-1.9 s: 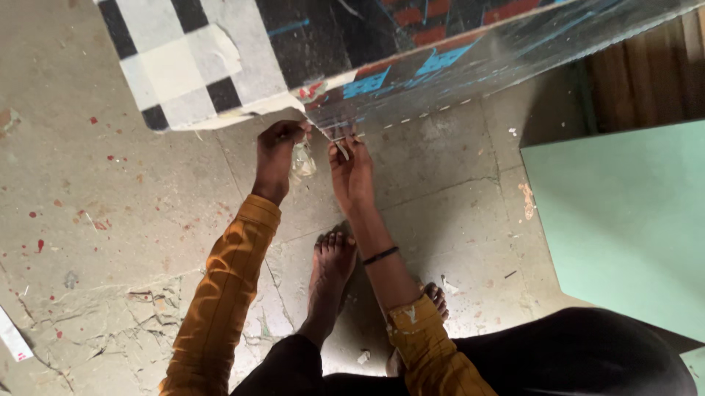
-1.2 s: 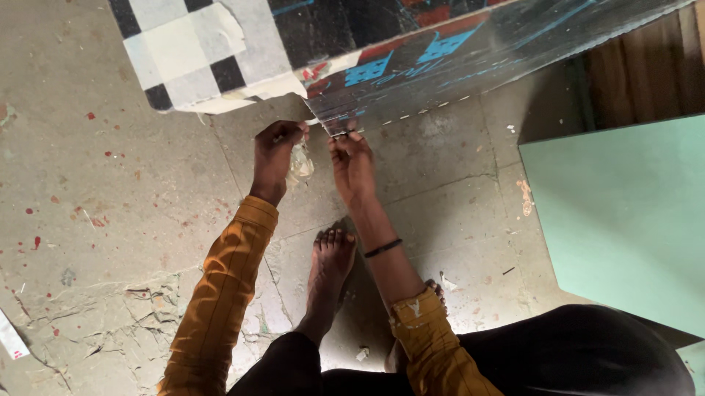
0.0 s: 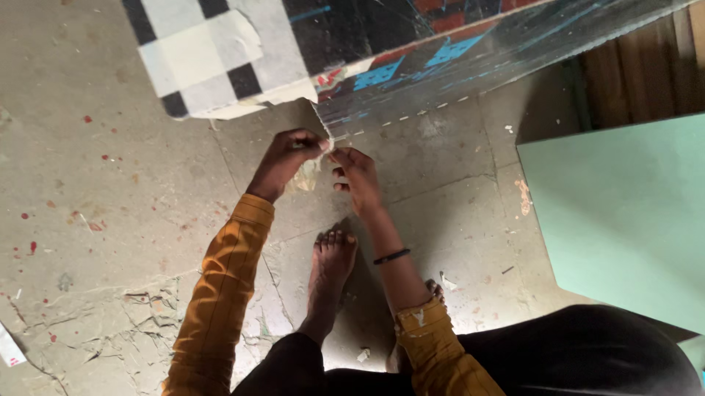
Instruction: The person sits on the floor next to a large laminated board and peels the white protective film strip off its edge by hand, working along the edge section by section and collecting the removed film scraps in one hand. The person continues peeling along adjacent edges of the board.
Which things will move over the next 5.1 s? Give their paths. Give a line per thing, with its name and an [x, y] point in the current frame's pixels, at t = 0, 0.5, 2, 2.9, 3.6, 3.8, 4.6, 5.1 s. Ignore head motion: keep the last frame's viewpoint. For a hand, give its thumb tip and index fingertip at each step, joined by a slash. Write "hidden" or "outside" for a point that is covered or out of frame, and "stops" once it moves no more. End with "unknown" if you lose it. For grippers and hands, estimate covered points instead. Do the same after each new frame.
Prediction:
crumpled wad of white tape scraps: [307, 175] [296, 148] [308, 172] [308, 173] [313, 177] [309, 173] [295, 159] [313, 176]
left hand: [337, 137]/[335, 139] [325, 129]/[320, 126] [321, 129]/[316, 125] [315, 133]/[315, 115] [344, 134]/[335, 131] [327, 115]/[315, 95] [304, 120]/[294, 110] [321, 140]/[322, 126]
right hand: [331, 140]/[324, 147] [356, 126]/[354, 119] [355, 116]/[347, 118] [346, 116]/[342, 128] [319, 134]/[317, 133] [347, 121]/[344, 117] stops

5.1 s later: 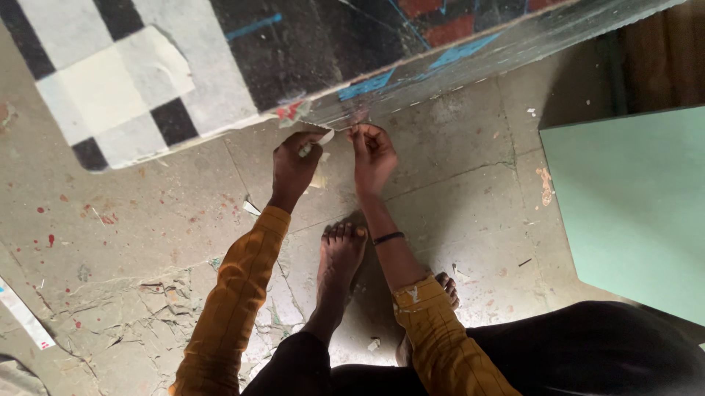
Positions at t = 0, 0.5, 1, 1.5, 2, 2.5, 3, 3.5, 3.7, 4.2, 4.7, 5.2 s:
crumpled wad of white tape scraps: [317, 171] [317, 175] [315, 176] [318, 178] [315, 170] [281, 146] [317, 156] [317, 144] [320, 134] [317, 166] [368, 165] [342, 174]
left hand: [325, 132]/[326, 117] [326, 135]/[326, 121] [326, 138]/[327, 123] [343, 138]/[350, 130] [334, 128]/[342, 122] [314, 109]/[322, 107] [341, 114]/[347, 115] [331, 105]/[345, 108] [341, 135]/[350, 135] [345, 143]/[341, 128] [390, 131]/[390, 116] [354, 142]/[359, 125]
right hand: [356, 107]/[354, 106] [358, 115]/[355, 111] [349, 113]/[352, 109] [330, 135]/[337, 133] [332, 127]/[333, 125] [366, 107]/[367, 108] [370, 104]/[368, 105] [388, 110]/[385, 106] [361, 109]/[361, 111] [387, 96]/[379, 102] [379, 140]/[373, 133] [407, 98]/[402, 91]

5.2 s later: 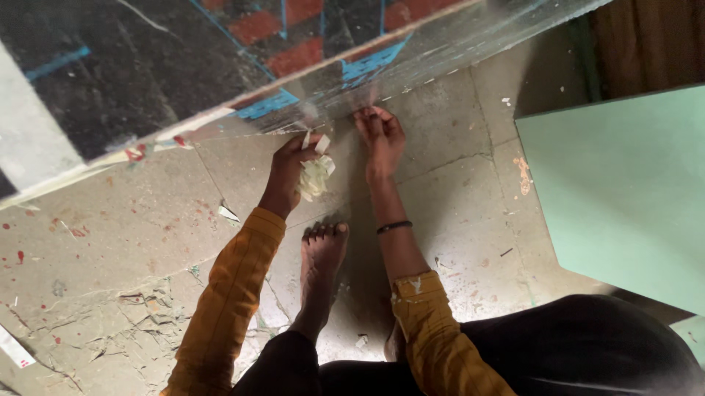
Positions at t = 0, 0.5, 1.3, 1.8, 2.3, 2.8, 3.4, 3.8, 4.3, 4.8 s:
crumpled wad of white tape scraps: [315, 175] [315, 182] [317, 186] [327, 191] [331, 166] [326, 179] [340, 183] [344, 185] [350, 162] [343, 177]
left hand: [324, 142]/[329, 124] [326, 152]/[334, 141] [330, 156]/[337, 146] [345, 160]/[349, 147] [337, 134]/[341, 130] [335, 152]/[340, 147] [355, 154]/[361, 149] [361, 157]/[364, 150] [362, 127]/[364, 122] [358, 147]/[361, 143]
right hand: [376, 94]/[371, 87] [371, 91]/[362, 86] [382, 97]/[392, 93] [398, 110]/[412, 105] [385, 98]/[380, 89] [388, 88]/[395, 84] [387, 87]/[385, 86] [420, 85]/[425, 94] [397, 109]/[394, 105] [409, 80]/[409, 77]

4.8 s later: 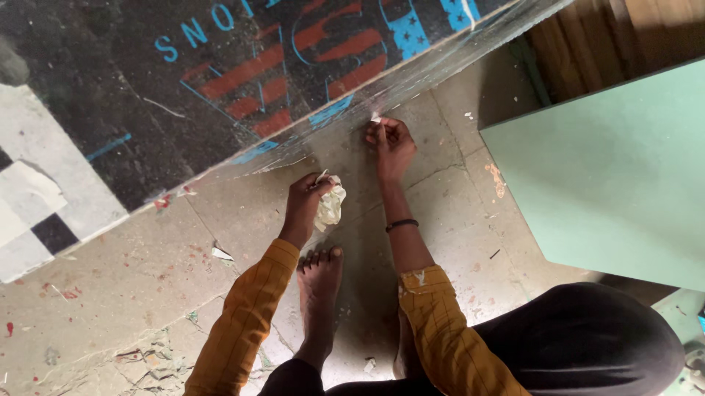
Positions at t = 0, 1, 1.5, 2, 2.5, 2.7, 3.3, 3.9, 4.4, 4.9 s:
crumpled wad of white tape scraps: [329, 204] [341, 206] [335, 203] [343, 185] [328, 206] [327, 206] [331, 206] [344, 198] [327, 198] [332, 200]
left hand: [339, 174]/[341, 170] [353, 175]/[355, 172] [345, 175]/[347, 172] [343, 154]/[341, 154] [334, 175]/[339, 174] [334, 176]/[337, 176] [336, 177]/[339, 176] [351, 172]/[350, 152] [335, 170]/[335, 168] [341, 171]/[343, 172]
right hand: [378, 108]/[377, 105] [379, 109]/[378, 103] [379, 110]/[380, 111] [346, 162]/[348, 164] [375, 108]/[374, 106] [377, 106]/[374, 103] [384, 112]/[386, 105] [403, 117]/[404, 122] [403, 98]/[398, 96] [403, 87]/[395, 90]

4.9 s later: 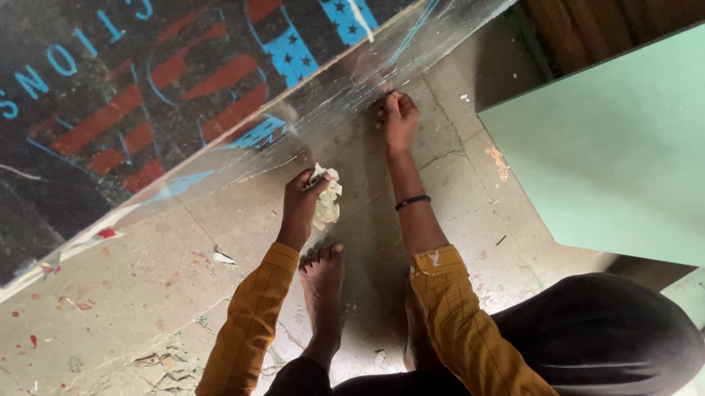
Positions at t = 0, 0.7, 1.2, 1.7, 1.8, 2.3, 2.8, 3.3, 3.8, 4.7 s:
crumpled wad of white tape scraps: [326, 198] [329, 205] [336, 197] [322, 205] [321, 207] [321, 207] [323, 212] [325, 214] [324, 214] [276, 217]
left hand: [333, 168]/[335, 168] [337, 176]/[339, 177] [346, 173]/[341, 147] [327, 171]/[330, 165] [327, 177]/[328, 171] [326, 179]/[329, 175] [329, 183]/[332, 178] [330, 189]/[332, 184] [329, 187]/[331, 172] [270, 191]/[257, 170]
right hand: [390, 75]/[383, 79] [381, 86]/[396, 79] [406, 96]/[413, 100] [417, 81]/[421, 76] [412, 72]/[415, 68] [412, 68]/[412, 68] [410, 73]/[412, 75] [413, 82]/[423, 70] [412, 89]/[420, 92] [293, 153]/[290, 149]

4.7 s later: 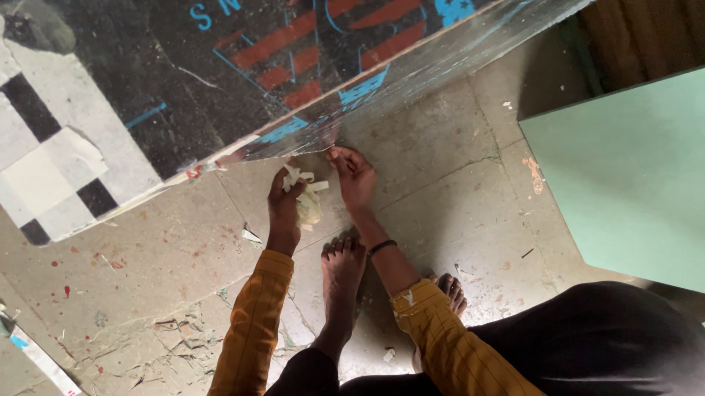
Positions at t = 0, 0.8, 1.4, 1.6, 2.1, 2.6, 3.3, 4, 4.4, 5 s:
crumpled wad of white tape scraps: [307, 201] [306, 182] [302, 156] [302, 148] [231, 142] [143, 192] [270, 238] [338, 227] [280, 263] [347, 294]
left hand: [305, 175]/[294, 154] [350, 226]/[352, 216] [297, 126]/[300, 119] [291, 109]/[297, 102] [202, 103]/[222, 93] [100, 147]/[152, 132] [262, 213]/[242, 173] [330, 197]/[308, 159] [289, 248]/[232, 153] [293, 380]/[305, 239]
right hand: [333, 140]/[330, 136] [319, 164]/[326, 160] [334, 162]/[332, 160] [346, 150]/[336, 148] [370, 120]/[348, 126] [342, 123]/[332, 121] [462, 152]/[447, 142] [420, 175]/[418, 168] [408, 190]/[394, 176] [398, 240]/[385, 224]

